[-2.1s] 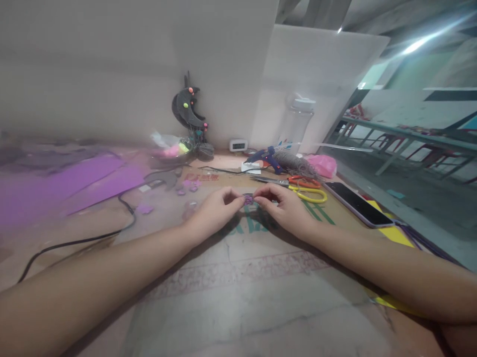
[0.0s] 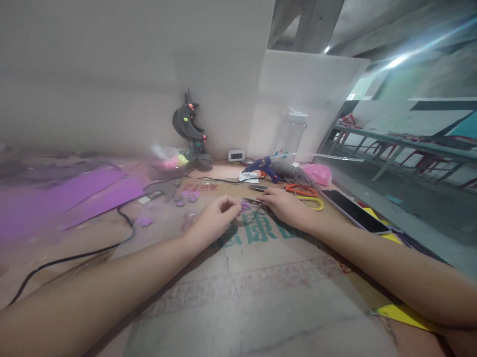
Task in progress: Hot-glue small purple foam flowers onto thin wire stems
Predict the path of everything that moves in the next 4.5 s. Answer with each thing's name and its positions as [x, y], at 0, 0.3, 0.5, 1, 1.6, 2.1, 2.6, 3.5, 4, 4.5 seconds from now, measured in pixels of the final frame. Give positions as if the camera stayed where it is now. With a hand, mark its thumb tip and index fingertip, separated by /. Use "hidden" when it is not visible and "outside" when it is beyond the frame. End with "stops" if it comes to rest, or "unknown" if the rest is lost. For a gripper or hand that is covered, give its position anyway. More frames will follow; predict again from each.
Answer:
pink thread snips: [257, 201] [257, 201] [257, 201] [257, 201] [257, 201] [260, 198] [279, 167] [264, 196] [263, 203] [262, 213]
thin gray wire strand: hidden hidden hidden hidden hidden hidden [260, 203] [249, 233] [246, 247] [254, 238]
left hand: [242, 206]/[238, 213] [242, 206]/[238, 213] [242, 206]/[238, 213] [243, 207]/[238, 213] [242, 207]/[239, 214] [243, 207]/[238, 214] [244, 208]/[240, 215] [251, 211]/[244, 215] [246, 213]/[242, 218] [243, 212]/[239, 215]
right hand: [263, 203]/[254, 201] [271, 194]/[261, 191] [268, 194]/[262, 196] [269, 200]/[269, 202] [270, 198]/[273, 205] [269, 195]/[265, 196] [280, 173]/[278, 177] [266, 195]/[270, 204] [286, 168]/[283, 178] [264, 214]/[255, 203]

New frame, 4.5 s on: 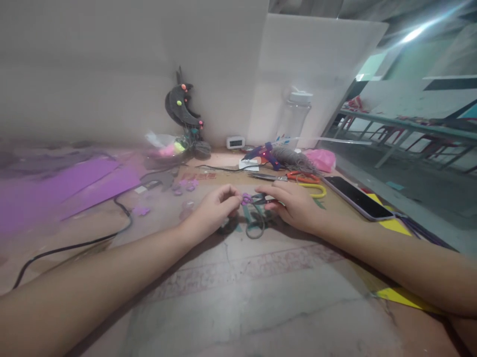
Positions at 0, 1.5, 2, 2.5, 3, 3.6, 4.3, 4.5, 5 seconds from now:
small purple foam flower: [246, 199] [247, 202] [246, 198] [248, 196] [248, 195] [244, 192] stops
pink thread snips: [262, 200] [262, 203] [263, 188] stops
blue hot glue gun: [262, 153] [262, 153] [262, 153] [262, 153] [261, 152] [279, 147] [285, 198] stops
left hand: [242, 199]/[238, 203] [242, 202]/[239, 207] [240, 199]/[238, 204] [244, 196]/[240, 201] [244, 195]/[241, 201] [241, 192]/[237, 198] stops
right hand: [264, 202]/[255, 191] [263, 205]/[256, 196] [268, 188]/[261, 179] [270, 183]/[273, 191] [264, 164]/[267, 157] [267, 162]/[266, 159] [273, 205]/[276, 206] stops

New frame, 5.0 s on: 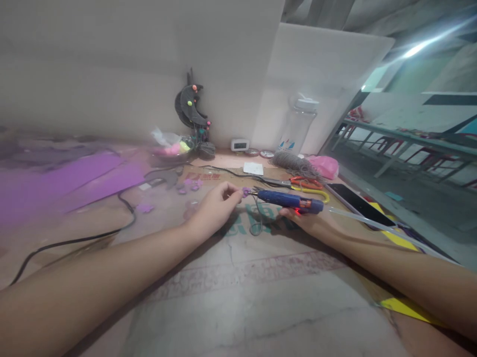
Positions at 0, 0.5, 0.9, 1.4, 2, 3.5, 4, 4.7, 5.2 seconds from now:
small purple foam flower: [247, 191] [247, 191] [244, 188] [247, 193] [248, 192] [257, 210] [253, 200] stops
blue hot glue gun: [290, 201] [290, 201] [298, 192] [273, 148] [267, 156] stops
left hand: [243, 192]/[239, 198] [242, 192]/[239, 198] [239, 191]/[237, 197] [243, 192]/[240, 198] [243, 193]/[240, 198] [253, 208]/[250, 216] [249, 200]/[243, 207] stops
right hand: [279, 208]/[281, 209] [279, 207]/[278, 205] [286, 197]/[285, 203] [271, 156]/[275, 160] [273, 168]/[276, 166] [260, 201]/[257, 200] [264, 197]/[266, 207] [258, 202]/[258, 208] [269, 188]/[262, 201]

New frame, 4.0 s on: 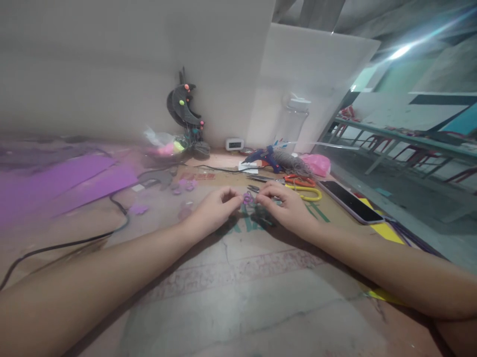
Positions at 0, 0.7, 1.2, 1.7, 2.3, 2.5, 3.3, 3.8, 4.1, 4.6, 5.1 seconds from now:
pink thread snips: [253, 188] [253, 188] [253, 188] [253, 188] [253, 188] [253, 188] [253, 188] [266, 183] [264, 187] [260, 196] [257, 197]
right hand: [258, 195]/[260, 205] [252, 201]/[253, 207] [263, 186]/[256, 200] [270, 179]/[268, 184] [257, 198]/[253, 200] [256, 198]/[253, 201] [268, 181]/[265, 180] [272, 183]/[262, 179] [284, 161]/[277, 158] [266, 199]/[253, 188] [263, 199]/[252, 191]

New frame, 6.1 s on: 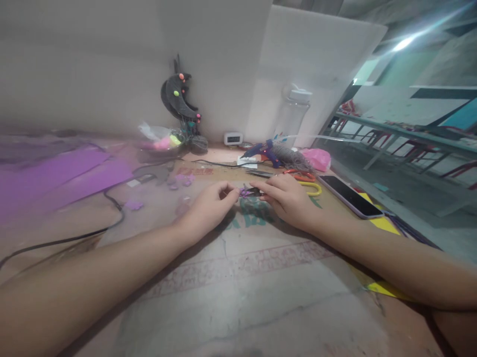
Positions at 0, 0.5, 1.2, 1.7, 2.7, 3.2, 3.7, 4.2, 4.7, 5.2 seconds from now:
small purple foam flower: [244, 190] [244, 191] [245, 193] [245, 194] [249, 196] [251, 206] [252, 202] [252, 205] [253, 197] [252, 194]
left hand: [241, 190]/[238, 202] [241, 190]/[237, 202] [242, 191]/[236, 203] [242, 191]/[238, 202] [245, 194]/[243, 204] [248, 202]/[255, 198] [252, 196]/[250, 205] [251, 200]/[247, 210] [250, 191]/[250, 199] [250, 197]/[247, 205]
right hand: [263, 194]/[251, 185] [263, 195]/[249, 186] [265, 195]/[249, 188] [266, 189]/[255, 176] [252, 194]/[252, 203] [253, 199]/[258, 210] [255, 199]/[258, 208] [254, 200]/[255, 210] [255, 194]/[257, 204] [258, 186]/[258, 202]

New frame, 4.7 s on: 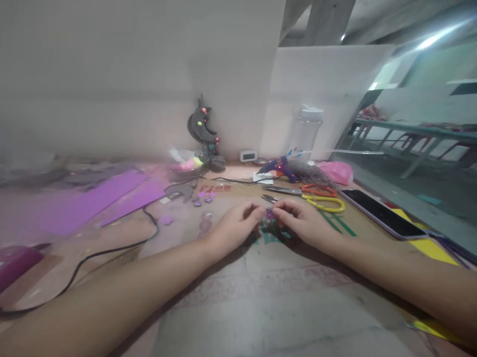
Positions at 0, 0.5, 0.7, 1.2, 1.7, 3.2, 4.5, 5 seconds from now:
left hand: [266, 208]/[267, 216] [266, 214]/[264, 222] [264, 210]/[260, 221] [261, 209]/[257, 219] [262, 209]/[257, 219] [264, 210]/[258, 221] [267, 220]/[266, 219] [263, 210]/[261, 222]
right hand: [271, 210]/[274, 220] [274, 203]/[274, 218] [279, 200]/[270, 197] [284, 209]/[274, 207] [283, 205]/[278, 208] [279, 203]/[273, 205] [268, 211]/[271, 216] [268, 215]/[270, 221]

